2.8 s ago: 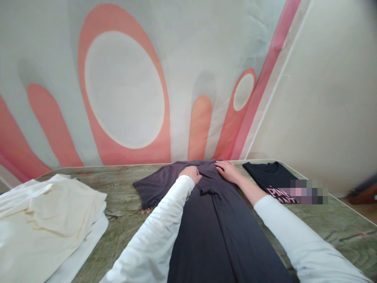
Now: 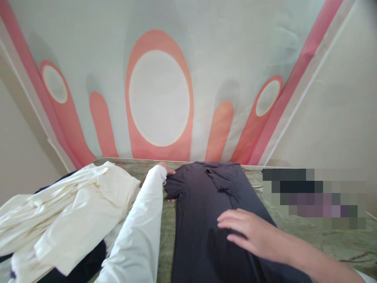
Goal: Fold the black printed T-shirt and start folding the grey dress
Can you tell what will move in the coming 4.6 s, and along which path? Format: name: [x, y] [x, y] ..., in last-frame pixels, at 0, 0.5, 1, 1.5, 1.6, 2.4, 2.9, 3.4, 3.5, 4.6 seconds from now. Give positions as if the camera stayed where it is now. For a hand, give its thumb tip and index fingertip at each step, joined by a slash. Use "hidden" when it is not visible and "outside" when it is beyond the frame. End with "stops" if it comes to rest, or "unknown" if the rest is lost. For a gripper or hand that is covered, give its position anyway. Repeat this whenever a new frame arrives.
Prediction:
dark grey short-sleeved dress: [213, 208] [212, 214] [213, 215] [213, 205] [213, 206] [251, 227] [245, 227] [241, 230] [240, 231] [236, 224]
left hand: [173, 174]/[168, 173] [172, 174]/[169, 175] [172, 169]/[170, 170] [173, 163]/[171, 163] [175, 162]/[173, 161] [226, 150]/[224, 148] [216, 164]/[217, 162] [209, 197]/[211, 189] [212, 201]/[214, 192] [231, 217]/[226, 198]
right hand: [232, 237]/[219, 229] outside outside [191, 271]/[184, 264] [187, 280]/[182, 270] outside outside outside outside [236, 166]/[234, 162]

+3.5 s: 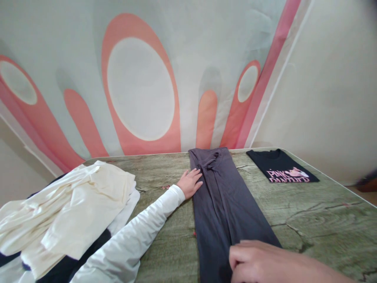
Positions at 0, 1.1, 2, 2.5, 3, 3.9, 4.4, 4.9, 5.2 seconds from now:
dark grey short-sleeved dress: [223, 200] [224, 199] [221, 202] [227, 205] [230, 209] stops
left hand: [202, 183]/[204, 176] [218, 193]/[214, 178] [207, 188]/[204, 175] [207, 189]/[206, 176] [212, 221]/[211, 200] [225, 246]/[230, 224] unknown
right hand: [245, 269]/outside [222, 150]/[221, 148] [220, 152]/[219, 149] [227, 159]/[225, 154] [247, 203]/[242, 189] [267, 237]/[267, 238] outside outside outside

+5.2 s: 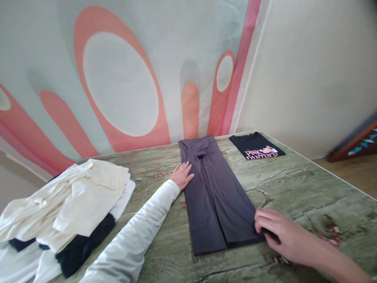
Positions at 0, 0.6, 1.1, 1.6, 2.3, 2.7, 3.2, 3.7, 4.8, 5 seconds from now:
dark grey short-sleeved dress: [212, 186] [213, 190] [219, 195] [213, 185] [211, 177] [213, 177] [212, 178] [213, 179] [217, 180] [216, 181]
left hand: [193, 175]/[192, 166] [200, 197]/[200, 182] [213, 211]/[206, 188] [182, 172]/[186, 171] [172, 152]/[172, 152] [172, 144]/[171, 145] [176, 149]/[175, 149] [177, 147]/[180, 146] [184, 151]/[186, 151] [183, 154]/[186, 153]
right hand: [273, 237]/[262, 237] [202, 168]/[201, 164] [202, 173]/[203, 163] [217, 185]/[211, 174] [201, 151]/[202, 149] [201, 148]/[203, 149] [203, 145]/[203, 146] [203, 147]/[203, 145] [199, 149]/[199, 148] [205, 162]/[202, 158]

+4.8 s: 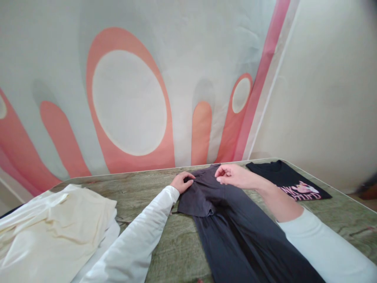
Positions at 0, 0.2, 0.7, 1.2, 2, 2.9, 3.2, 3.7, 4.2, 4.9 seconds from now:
dark grey short-sleeved dress: [236, 224] [235, 226] [231, 224] [227, 220] [229, 222] [234, 225] [231, 221] [238, 227] [207, 223] [188, 221]
left hand: [193, 180]/[195, 179] [192, 184]/[195, 182] [194, 180]/[191, 184] [215, 170]/[213, 167] [217, 162]/[217, 163] [207, 166]/[203, 161] [188, 172]/[181, 167] [241, 279]/[254, 261] [177, 272]/[188, 221] [168, 256]/[173, 224]
right hand: [217, 183]/[216, 181] [225, 203]/[220, 195] [226, 204]/[219, 199] [255, 251]/[252, 239] [259, 234]/[264, 237] [270, 220]/[274, 222] [280, 231]/[270, 216] [279, 236]/[264, 213] outside [230, 172]/[228, 171]

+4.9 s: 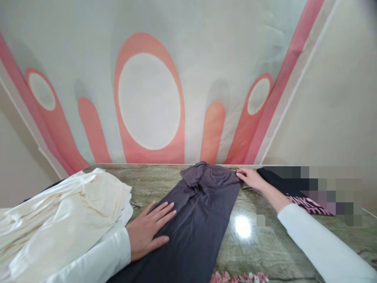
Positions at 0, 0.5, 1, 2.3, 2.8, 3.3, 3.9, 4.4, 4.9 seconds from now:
dark grey short-sleeved dress: [191, 214] [188, 207] [191, 206] [188, 212] stops
left hand: [171, 240]/[178, 214] [169, 207]/[173, 194] [154, 227]/[148, 224] [130, 270]/[141, 236] unknown
right hand: [237, 175]/[236, 174] [263, 192]/[264, 193] [263, 185]/[263, 183] [261, 188]/[259, 183] [263, 187]/[261, 181] [270, 186]/[267, 181] [269, 189]/[265, 186] [268, 189]/[266, 184] [262, 187]/[259, 183]

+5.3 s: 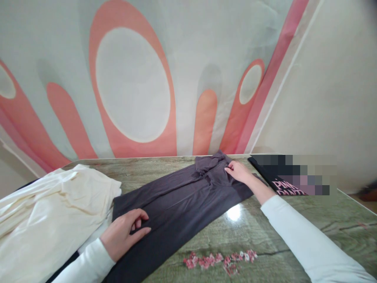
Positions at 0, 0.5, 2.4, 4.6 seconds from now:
dark grey short-sleeved dress: [181, 204] [181, 205] [183, 206] [182, 214]
left hand: [151, 227]/[148, 223] [147, 221]/[141, 224] unknown
right hand: [226, 168]/[229, 169] [229, 165]/[229, 165] [237, 165]/[236, 165] [214, 187]/[208, 172]

